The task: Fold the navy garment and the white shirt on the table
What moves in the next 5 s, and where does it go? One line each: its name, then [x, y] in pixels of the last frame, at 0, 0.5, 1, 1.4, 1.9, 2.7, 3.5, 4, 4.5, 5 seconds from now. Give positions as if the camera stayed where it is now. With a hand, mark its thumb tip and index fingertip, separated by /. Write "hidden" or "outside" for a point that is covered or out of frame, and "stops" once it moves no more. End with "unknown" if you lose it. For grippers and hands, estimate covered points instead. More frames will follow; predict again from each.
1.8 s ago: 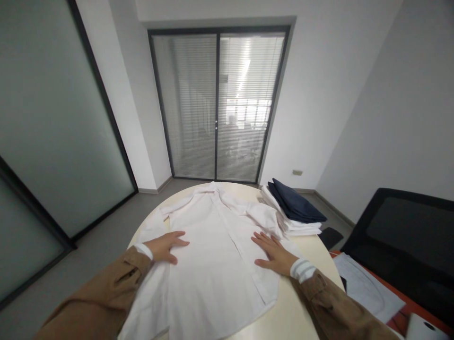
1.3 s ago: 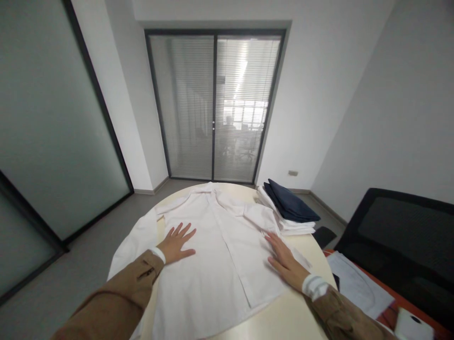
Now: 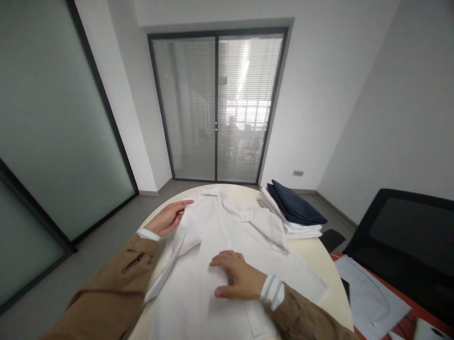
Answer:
white long-sleeved shirt: [214, 259] [214, 255] [201, 246] [205, 250] [205, 253] [187, 222] [187, 219] [185, 217] [178, 210] [185, 221]
left hand: [190, 207]/[195, 203] [208, 222]/[206, 215] [195, 227]/[193, 215] [192, 234]/[192, 223] [184, 222]/[184, 223] [178, 217]/[181, 215] [178, 219]/[180, 216] [176, 218]/[178, 216] [180, 218]/[183, 211] [176, 219]/[180, 215]
right hand: [218, 301]/[211, 264] [214, 253]/[216, 252] [239, 229]/[233, 229] [261, 246]/[258, 236] [268, 290]/[264, 265] [208, 205]/[210, 210] [199, 209]/[203, 207] [200, 201]/[206, 200] [196, 193]/[196, 183] [208, 210]/[211, 210]

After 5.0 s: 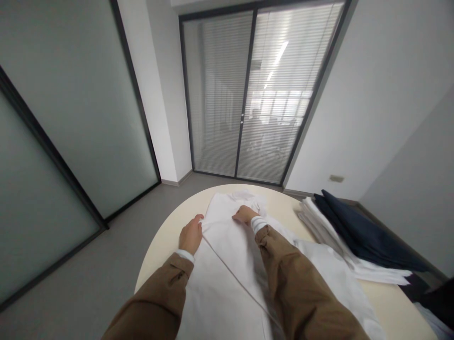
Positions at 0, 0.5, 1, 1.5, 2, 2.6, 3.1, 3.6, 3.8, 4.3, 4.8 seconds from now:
white long-sleeved shirt: [232, 266] [243, 271] [256, 281] [266, 295] [273, 310] [263, 300] [255, 288] [257, 290] [256, 286] [244, 269] [245, 270]
left hand: [200, 224]/[204, 219] [213, 231]/[219, 223] [241, 269]/[246, 254] [287, 284]/[272, 245] [278, 252]/[277, 236] [243, 309]/[239, 259] unknown
right hand: [235, 217]/[238, 217] [265, 231]/[268, 221] [313, 237]/[311, 236] [294, 210]/[290, 200] [302, 237]/[291, 217] [314, 250]/[306, 243] [294, 255]/[289, 238] [288, 264]/[294, 256] [284, 226]/[293, 229] [276, 215]/[274, 214] [283, 210]/[274, 208]

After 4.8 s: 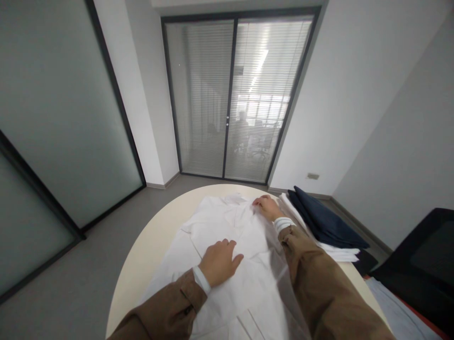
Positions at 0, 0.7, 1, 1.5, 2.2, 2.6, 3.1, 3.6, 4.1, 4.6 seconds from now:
white long-sleeved shirt: [227, 264] [229, 267] [231, 268] [235, 273] [233, 266] [227, 256] stops
left hand: [241, 256]/[236, 247] [225, 248]/[233, 242] [225, 244]/[231, 241] [226, 248]/[222, 232] [220, 239]/[215, 228] [224, 239]/[223, 227] unknown
right hand: [261, 206]/[253, 204] [271, 199]/[267, 197] [273, 216]/[272, 214] [289, 233]/[286, 227] [253, 225]/[256, 221] [241, 201]/[242, 199] [257, 204]/[261, 203] [249, 201]/[256, 192] [226, 212]/[229, 201] [235, 210]/[239, 201]

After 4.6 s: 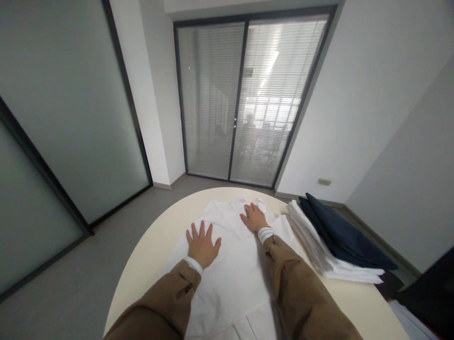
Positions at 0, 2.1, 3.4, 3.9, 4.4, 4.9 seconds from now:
white long-sleeved shirt: [231, 266] [232, 271] [244, 281] [241, 275] [234, 273] [241, 280]
left hand: [218, 238]/[211, 225] [218, 234]/[211, 220] [232, 229]/[231, 229] [234, 239]/[233, 236] [222, 251]/[219, 247] [230, 308]/[218, 283]
right hand: [241, 215]/[245, 205] [219, 236]/[227, 222] [236, 229]/[234, 219] [228, 212]/[228, 211] [226, 205]/[233, 200] [234, 227]/[238, 219]

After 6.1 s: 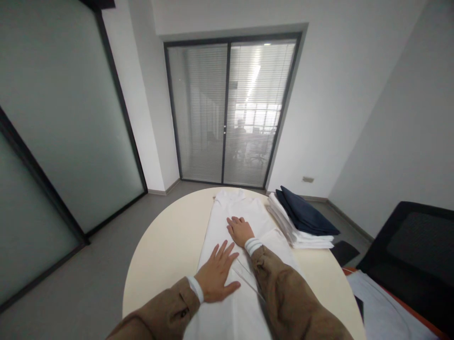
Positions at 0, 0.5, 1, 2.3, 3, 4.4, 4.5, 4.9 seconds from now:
white long-sleeved shirt: [234, 263] [236, 262] hidden [229, 259] [228, 257] [227, 247] stops
left hand: [239, 287]/[239, 258] [229, 256]/[232, 246] [229, 255]/[229, 237] [227, 256]/[235, 242] [234, 286]/[242, 290] [237, 260]/[245, 243] stops
right hand: [229, 227]/[227, 220] [264, 228]/[269, 223] unknown

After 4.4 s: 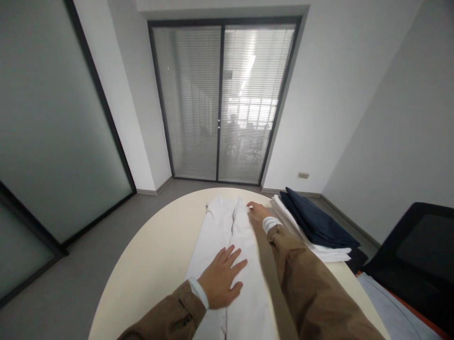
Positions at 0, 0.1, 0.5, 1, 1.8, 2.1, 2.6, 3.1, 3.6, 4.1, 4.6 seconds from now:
white long-sleeved shirt: [226, 263] [225, 262] [226, 261] [225, 261] [221, 264] [220, 264] [219, 262] [220, 264] [222, 266] [225, 269] [228, 295]
left hand: [240, 287]/[249, 263] [241, 287]/[249, 262] [241, 287]/[249, 262] [239, 285]/[246, 260] [212, 224]/[208, 215] [208, 208]/[207, 204] [208, 208]/[209, 198] unknown
right hand: [252, 210]/[248, 207] [250, 210]/[247, 207] [249, 209]/[248, 207] [244, 203]/[243, 200] [226, 223]/[227, 216] [227, 223]/[226, 218] [227, 223]/[224, 219] [244, 218]/[246, 216] [240, 224]/[244, 225] [243, 209]/[243, 210] [263, 269]/[254, 258]

